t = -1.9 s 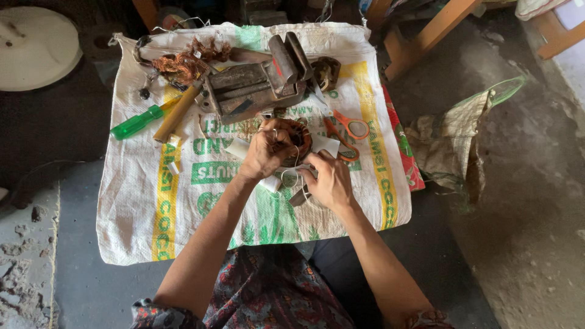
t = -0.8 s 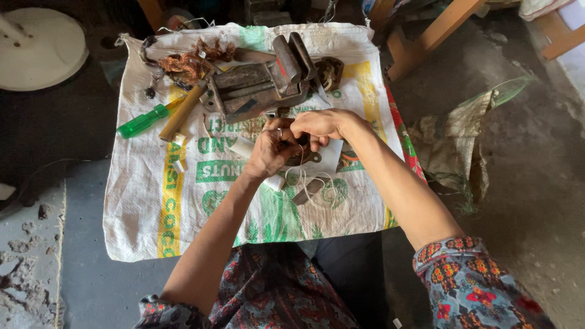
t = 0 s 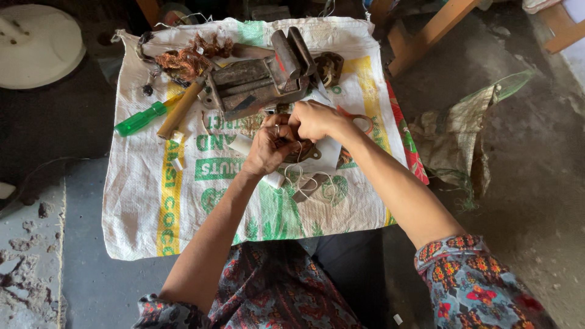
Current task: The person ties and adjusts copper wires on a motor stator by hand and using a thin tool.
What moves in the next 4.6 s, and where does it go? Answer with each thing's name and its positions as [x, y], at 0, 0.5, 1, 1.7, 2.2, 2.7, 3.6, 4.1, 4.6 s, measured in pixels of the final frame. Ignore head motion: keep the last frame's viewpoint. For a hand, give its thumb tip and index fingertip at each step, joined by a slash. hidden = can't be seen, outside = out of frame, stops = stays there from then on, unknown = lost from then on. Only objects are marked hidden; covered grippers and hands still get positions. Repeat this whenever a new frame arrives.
white binding thread: [304, 179] [303, 180] [303, 179] [304, 180] [305, 180] [306, 178] [307, 170] [305, 166] [309, 147]
right hand: [305, 134]/[300, 137] [305, 136]/[296, 134] [304, 132]/[297, 133] [303, 130]/[296, 127] [303, 127]/[295, 121] [303, 121]/[300, 110] [358, 119]/[363, 110] [279, 178]/[287, 163] [296, 167]/[313, 147]

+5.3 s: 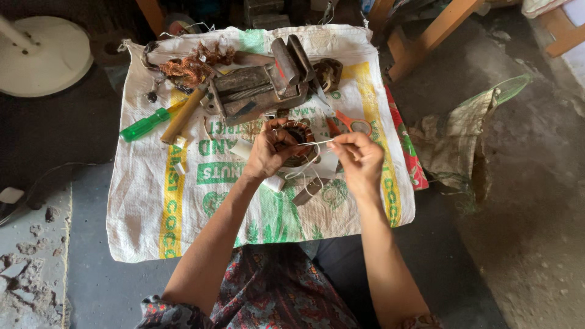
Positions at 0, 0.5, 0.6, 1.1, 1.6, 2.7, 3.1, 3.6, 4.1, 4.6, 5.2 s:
white binding thread: [315, 146] [361, 125] [349, 131] [315, 147] [323, 141] [310, 144] [312, 144] [312, 143] [310, 150] [313, 153] [310, 156]
left hand: [302, 152]/[296, 149] [303, 153]/[299, 148] [303, 154]/[298, 149] [301, 152]/[295, 148] [301, 153]/[295, 149] [300, 152]/[296, 148] [299, 152]/[296, 146] [299, 154]/[298, 148] [300, 153]/[297, 147] [303, 168]/[295, 146] [303, 163]/[299, 145]
right hand: [333, 143]/[334, 141] [412, 106]/[421, 99] [375, 109]/[378, 102] [329, 154]/[329, 139] [348, 143]/[351, 136] [316, 150]/[317, 140] [323, 145]/[330, 145] [334, 115]/[330, 124] [312, 155]/[314, 150] [313, 160]/[318, 156] [311, 162]/[312, 157]

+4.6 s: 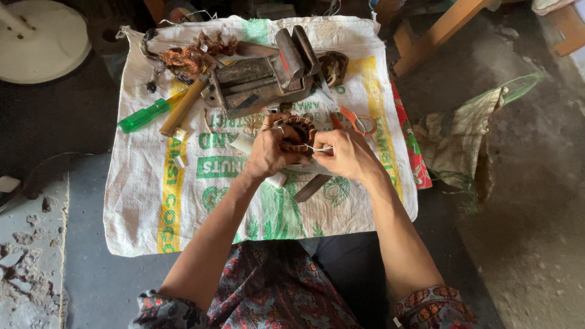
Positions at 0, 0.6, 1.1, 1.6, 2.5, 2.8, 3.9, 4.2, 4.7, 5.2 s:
white binding thread: [315, 149] [313, 152] [304, 151] [303, 145] [303, 150] [305, 153] [305, 150] [305, 152] [306, 139] [307, 142]
left hand: [305, 164]/[297, 141] [305, 159]/[302, 141] [299, 151]/[298, 140] [304, 153]/[301, 140] [302, 155]/[302, 134] [303, 154]/[301, 137] [301, 151]/[304, 133] [308, 149]/[303, 129] [309, 160]/[305, 142] [306, 154]/[301, 146]
right hand: [316, 157]/[320, 152] [313, 159]/[315, 154] [310, 164]/[315, 167] [305, 141]/[315, 140] [308, 159]/[316, 158] [308, 161]/[319, 163] [307, 157]/[317, 158] [308, 160]/[317, 165] [310, 138]/[326, 137] [310, 139]/[327, 140]

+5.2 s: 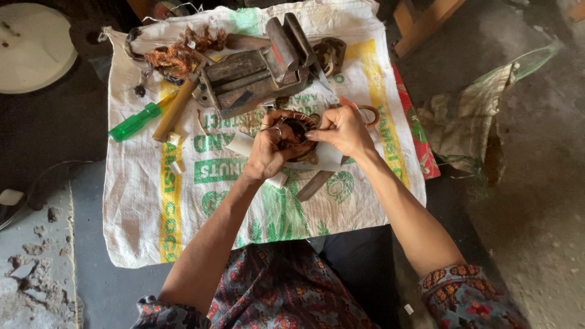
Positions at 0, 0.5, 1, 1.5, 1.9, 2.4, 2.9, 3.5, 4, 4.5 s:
white binding thread: [305, 140] [305, 141] [307, 135] [310, 143] [314, 165] [319, 168] [320, 167] [318, 165] [318, 153] [319, 163]
right hand: [309, 137]/[326, 137] [309, 137]/[328, 139] [309, 131]/[319, 126] [320, 145]/[326, 148] [350, 145]/[364, 156] [328, 123]/[328, 112] [381, 105]/[381, 100] [358, 106]/[355, 105] [340, 131]/[341, 134] [340, 156]/[344, 155]

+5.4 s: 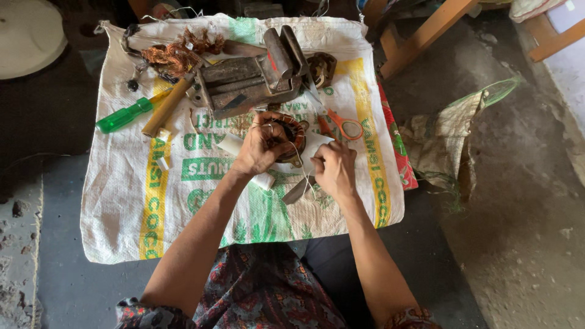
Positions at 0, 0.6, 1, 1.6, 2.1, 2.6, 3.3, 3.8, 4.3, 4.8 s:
right hand: [314, 158]/[317, 158] [333, 173]/[334, 172] [344, 173]/[343, 172] [332, 173]/[335, 173] [331, 171]/[335, 169] [324, 162]/[327, 161] [305, 139]/[293, 128] [288, 134]/[295, 135] [287, 130]/[297, 127] [305, 131]/[303, 126]

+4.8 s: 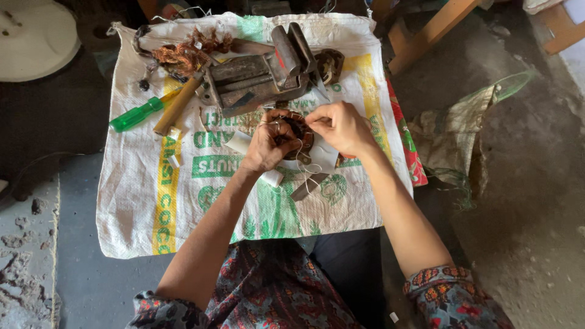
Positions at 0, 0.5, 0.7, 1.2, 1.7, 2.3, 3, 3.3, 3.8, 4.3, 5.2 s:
white binding thread: [308, 168] [309, 168] [309, 167] [309, 167] [301, 155] [309, 136] [308, 144] [318, 143] [353, 132] [308, 148] [310, 142]
right hand: [314, 128]/[312, 122] [299, 116]/[296, 115] [324, 99]/[329, 98] [315, 121]/[315, 116] [288, 174]/[293, 160] [304, 154]/[314, 138] [314, 156]/[319, 154] [335, 145]/[339, 142] [405, 131]/[410, 124] [332, 116]/[328, 106] [319, 148]/[329, 146]

